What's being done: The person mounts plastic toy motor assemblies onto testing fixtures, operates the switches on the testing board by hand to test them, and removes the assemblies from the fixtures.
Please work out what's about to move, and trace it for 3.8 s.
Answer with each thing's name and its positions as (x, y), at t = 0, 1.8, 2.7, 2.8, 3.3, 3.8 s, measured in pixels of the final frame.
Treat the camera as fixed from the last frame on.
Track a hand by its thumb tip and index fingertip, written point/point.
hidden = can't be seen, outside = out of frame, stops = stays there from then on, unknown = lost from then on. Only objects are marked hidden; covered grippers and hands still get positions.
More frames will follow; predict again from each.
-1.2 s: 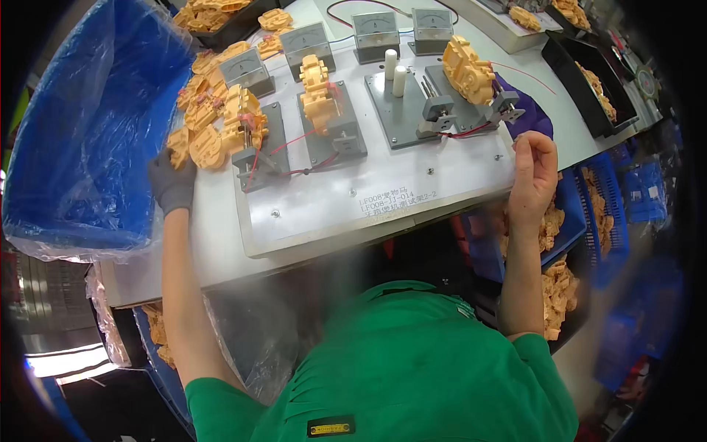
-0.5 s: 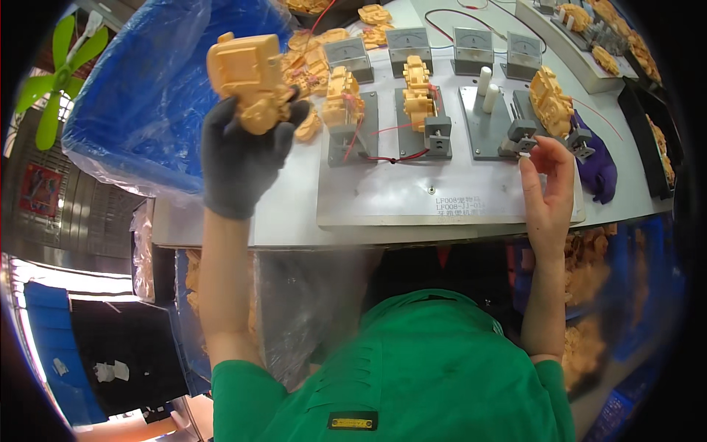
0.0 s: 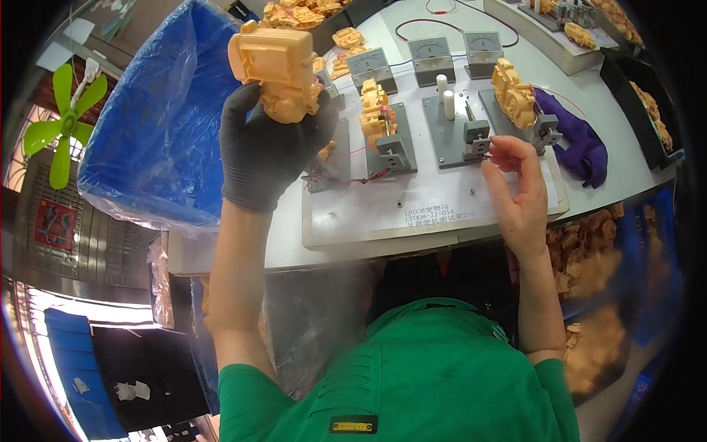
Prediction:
yellow plastic toy motor assembly: (278, 71) (445, 84) (464, 98) (445, 92) (430, 78) (431, 71)
left hand: (244, 86)/(297, 65) (430, 80)/(454, 62) (448, 88)/(471, 81) (439, 87)/(459, 81) (414, 90)/(433, 69) (411, 84)/(436, 63)

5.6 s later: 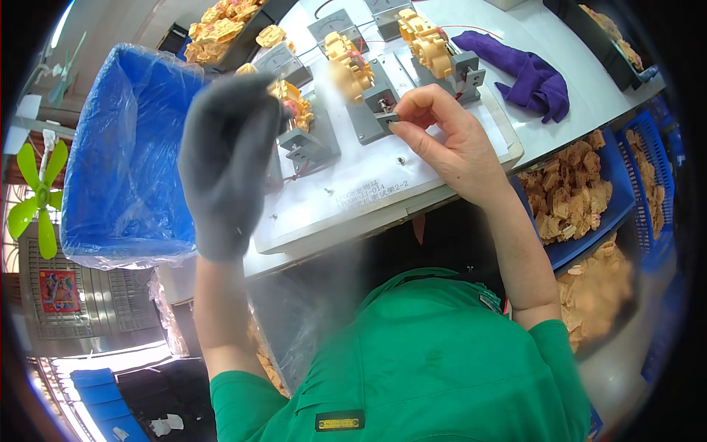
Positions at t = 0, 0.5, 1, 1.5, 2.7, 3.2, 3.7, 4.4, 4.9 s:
yellow plastic toy motor assembly: (348, 66) (348, 66) (348, 66) (348, 66) (377, 82) (355, 75) stops
left hand: (262, 110)/(255, 77) (171, 168)/(167, 158) (211, 134)/(211, 125) (224, 132)/(224, 121) (364, 67)/(371, 50) (193, 100)/(183, 71) (206, 152)/(204, 143) (243, 135)/(236, 126) (237, 140)/(225, 134)
right hand: (400, 131)/(401, 113) (416, 118)/(422, 96) (424, 122)/(428, 111) (428, 126)/(431, 114) (409, 142)/(417, 115) (429, 110)/(435, 83) (429, 121)/(431, 98) (436, 121)/(440, 92) (450, 119)/(454, 90)

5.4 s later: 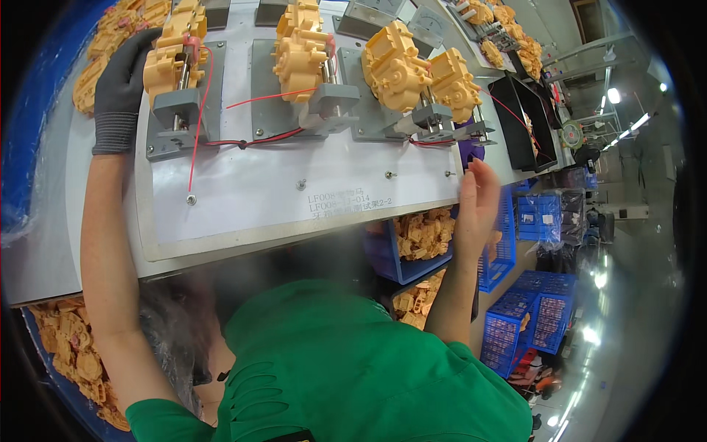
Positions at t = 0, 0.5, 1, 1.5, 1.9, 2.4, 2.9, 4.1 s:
left hand: (142, 53)/(149, 33) (139, 54)/(147, 34) (147, 68)/(138, 35) (146, 64)/(137, 34) (151, 59)/(147, 33) (157, 45)/(163, 27) stops
right hand: (468, 175)/(476, 161) (454, 171)/(455, 163) (461, 174)/(450, 167) (457, 173)/(459, 164) (392, 191)/(392, 171) (399, 176)/(400, 162) (402, 170)/(406, 157) (309, 190)/(316, 170)

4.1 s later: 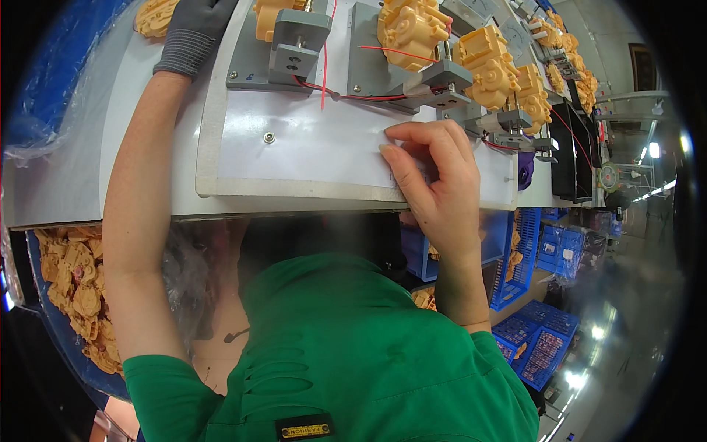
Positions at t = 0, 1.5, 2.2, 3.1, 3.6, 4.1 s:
left hand: outside (259, 147)/(255, 115) (266, 145)/(264, 124) (231, 143)/(230, 122) (233, 154)/(234, 135) (233, 148)/(230, 122)
right hand: (385, 159)/(397, 142) (386, 154)/(395, 146) (388, 160)/(399, 149) (373, 162)/(389, 154) unknown

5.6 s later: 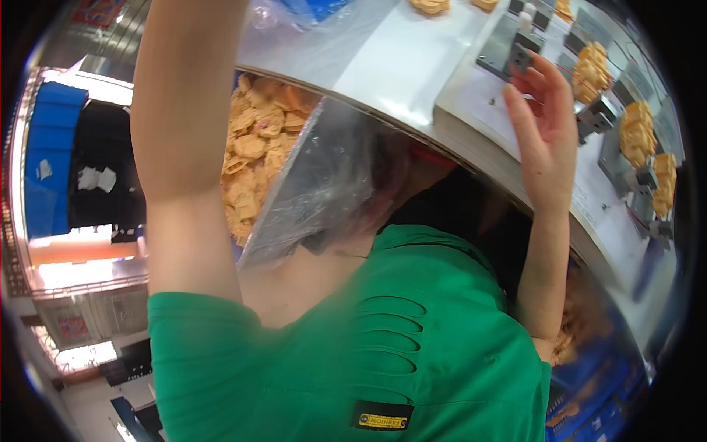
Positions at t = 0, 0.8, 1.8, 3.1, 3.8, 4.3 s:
yellow plastic toy motor assembly: (430, 6) outside outside (519, 23) (511, 18) (511, 18)
right hand: (507, 92)/(525, 57) (500, 113)/(525, 73) (493, 104)/(507, 63) (488, 103)/(515, 57) (547, 164)/(557, 159) (553, 163)/(559, 163)

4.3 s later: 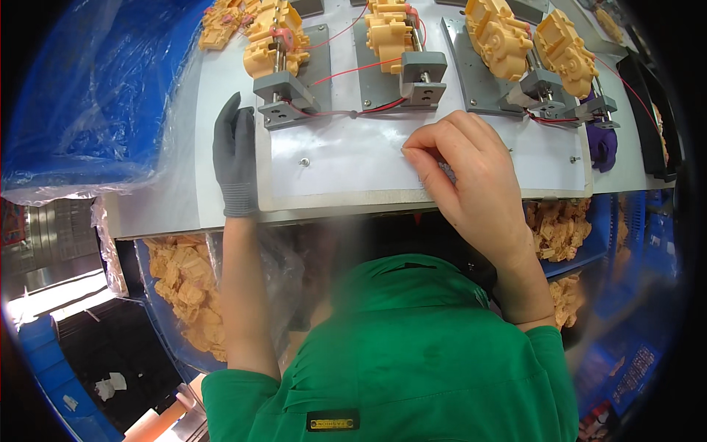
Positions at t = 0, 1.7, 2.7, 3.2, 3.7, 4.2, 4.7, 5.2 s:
left hand: (243, 117)/(237, 97) (303, 173)/(298, 159) (256, 170)/(246, 148) (265, 171)/(251, 147) unknown

